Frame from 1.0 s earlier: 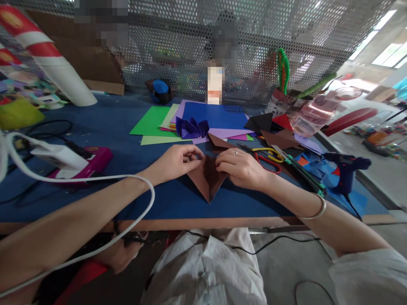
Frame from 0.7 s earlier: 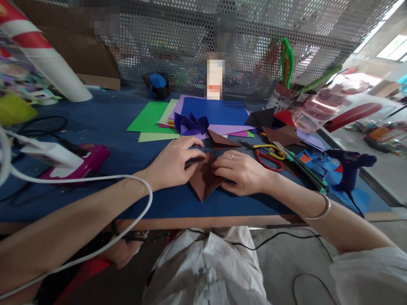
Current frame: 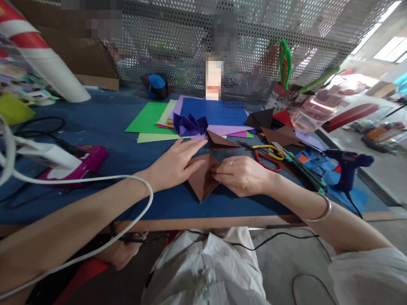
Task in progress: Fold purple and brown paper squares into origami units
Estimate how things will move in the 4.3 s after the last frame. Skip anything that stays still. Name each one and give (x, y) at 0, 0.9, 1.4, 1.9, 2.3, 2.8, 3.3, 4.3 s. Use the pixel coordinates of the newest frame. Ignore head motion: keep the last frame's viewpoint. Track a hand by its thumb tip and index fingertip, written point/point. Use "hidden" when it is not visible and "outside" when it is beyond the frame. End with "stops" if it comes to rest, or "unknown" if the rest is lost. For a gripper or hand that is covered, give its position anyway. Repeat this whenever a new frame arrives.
folded brown origami paper: (203, 177) (211, 166) stops
left hand: (204, 162)/(208, 143) (205, 176)/(206, 179) (207, 168)/(209, 169) (207, 168)/(205, 162) (208, 168)/(205, 154) (209, 172)/(206, 153) (208, 173)/(208, 149) (208, 167)/(206, 171)

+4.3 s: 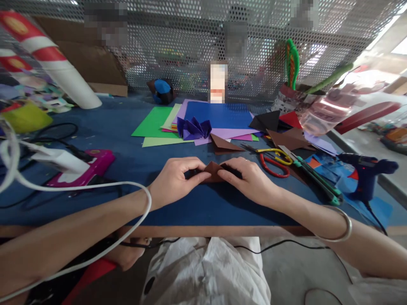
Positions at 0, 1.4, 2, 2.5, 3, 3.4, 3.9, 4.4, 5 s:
folded brown origami paper: (213, 173) (211, 182) (210, 181) (212, 172) (212, 173) (216, 177) (218, 181) stops
left hand: (211, 172)/(209, 176) (212, 194)/(224, 175) (215, 195)/(218, 189) (216, 183)/(212, 188) (217, 183)/(206, 190) (218, 184)/(203, 196) (218, 183)/(203, 199) (218, 191)/(209, 194) (206, 185)/(205, 168)
right hand: (219, 172)/(219, 174) (218, 185)/(219, 183) (219, 183)/(219, 182) (219, 175)/(223, 169) (221, 171)/(227, 178) (225, 170)/(230, 179) (219, 173)/(218, 165) (222, 169)/(223, 173) (223, 169)/(223, 172)

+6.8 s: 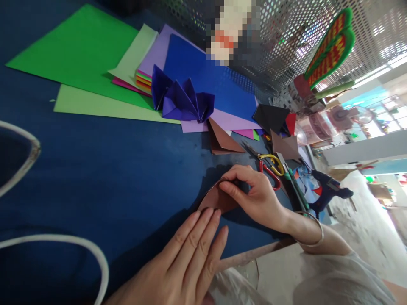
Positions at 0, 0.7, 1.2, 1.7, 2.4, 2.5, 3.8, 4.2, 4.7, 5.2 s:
folded brown origami paper: (217, 199) (210, 206) (210, 206) (211, 207) (209, 210) (210, 209) (206, 208) (210, 207) (212, 204) (215, 203)
left hand: (219, 286)/(225, 231) (219, 296)/(225, 236) (214, 284)/(224, 234) (210, 284)/(228, 242) (213, 288)/(225, 244) (213, 284)/(224, 244) (208, 294)/(223, 243) (224, 277)/(219, 233) (220, 273)/(219, 232) (211, 255)/(215, 228)
right hand: (219, 184)/(220, 188) (214, 190)/(219, 196) (214, 188)/(220, 195) (216, 190)/(222, 196) (217, 189)/(222, 197) (217, 189)/(222, 198) (215, 189)/(220, 196) (214, 189)/(218, 194) (213, 189)/(216, 182) (213, 188)/(216, 184)

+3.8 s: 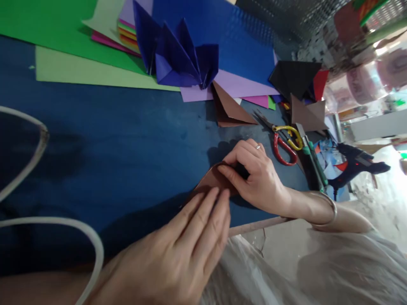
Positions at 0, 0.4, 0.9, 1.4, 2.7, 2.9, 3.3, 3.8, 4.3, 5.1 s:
folded brown origami paper: (212, 181) (216, 180) (218, 178) (221, 177) (226, 176) (225, 176) (230, 175) (229, 176) (220, 154) (219, 150)
left hand: (215, 254)/(229, 214) (230, 242)/(225, 205) (226, 238)/(225, 204) (217, 223)/(221, 200) (210, 223)/(222, 198) (203, 221)/(219, 202) unknown
right hand: (222, 163)/(227, 170) (221, 163)/(225, 168) (219, 164)/(223, 156) (219, 163)/(222, 158) (235, 186)/(245, 147) (239, 185)/(245, 147) (253, 185)/(254, 149) (259, 187)/(252, 170) (248, 162)/(252, 163) (269, 160)/(249, 138)

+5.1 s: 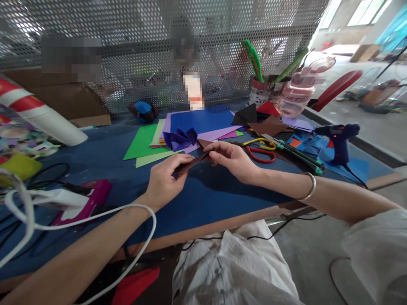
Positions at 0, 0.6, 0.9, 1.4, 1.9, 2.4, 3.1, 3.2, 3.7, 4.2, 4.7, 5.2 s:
folded brown origami paper: (193, 162) (195, 171) (195, 170) (194, 172) (191, 166) (192, 167) (192, 164) (191, 165) (194, 168) (202, 163) (210, 168) (205, 159)
left hand: (187, 166)/(194, 161) (190, 172)/(207, 155) (191, 172)/(207, 156) (197, 172)/(210, 157) (201, 167)/(207, 166) (199, 169)/(204, 171) (199, 165)/(205, 164) (197, 164)/(204, 160) (201, 163)/(206, 155) (176, 148)/(201, 156) (196, 166)/(195, 168) (204, 174)/(199, 169)
right hand: (208, 155)/(205, 152) (208, 161)/(205, 157) (208, 162)/(209, 157) (210, 162)/(213, 159) (210, 160)/(214, 160) (213, 160)/(211, 162) (213, 153)/(215, 156) (212, 153)/(213, 153) (198, 174)/(204, 175) (204, 160)/(210, 161) (205, 156)/(207, 172) (209, 161)/(209, 161)

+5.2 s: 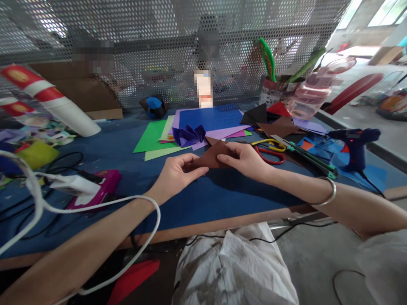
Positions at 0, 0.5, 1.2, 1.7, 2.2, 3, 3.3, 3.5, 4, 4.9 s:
folded brown origami paper: (213, 156) (215, 154) (216, 173) (219, 172) (220, 175) (224, 175) (224, 175) (224, 175) (226, 175) (229, 169)
left hand: (212, 170)/(206, 166) (205, 162)/(201, 175) (207, 173)/(203, 174) (219, 199)/(227, 194) (219, 198)/(227, 195) (219, 196)/(228, 195) (219, 197)/(227, 194) (219, 196)/(228, 194) (219, 196)/(229, 195) (228, 185)/(238, 178)
right hand: (217, 158)/(216, 157) (218, 154)/(218, 154) (222, 170)/(221, 171) (223, 177)/(215, 165) (227, 184)/(229, 179) (235, 178)/(237, 175) (239, 174)/(241, 172) (241, 171)/(242, 170) (249, 166)/(247, 166) (236, 172)/(235, 171)

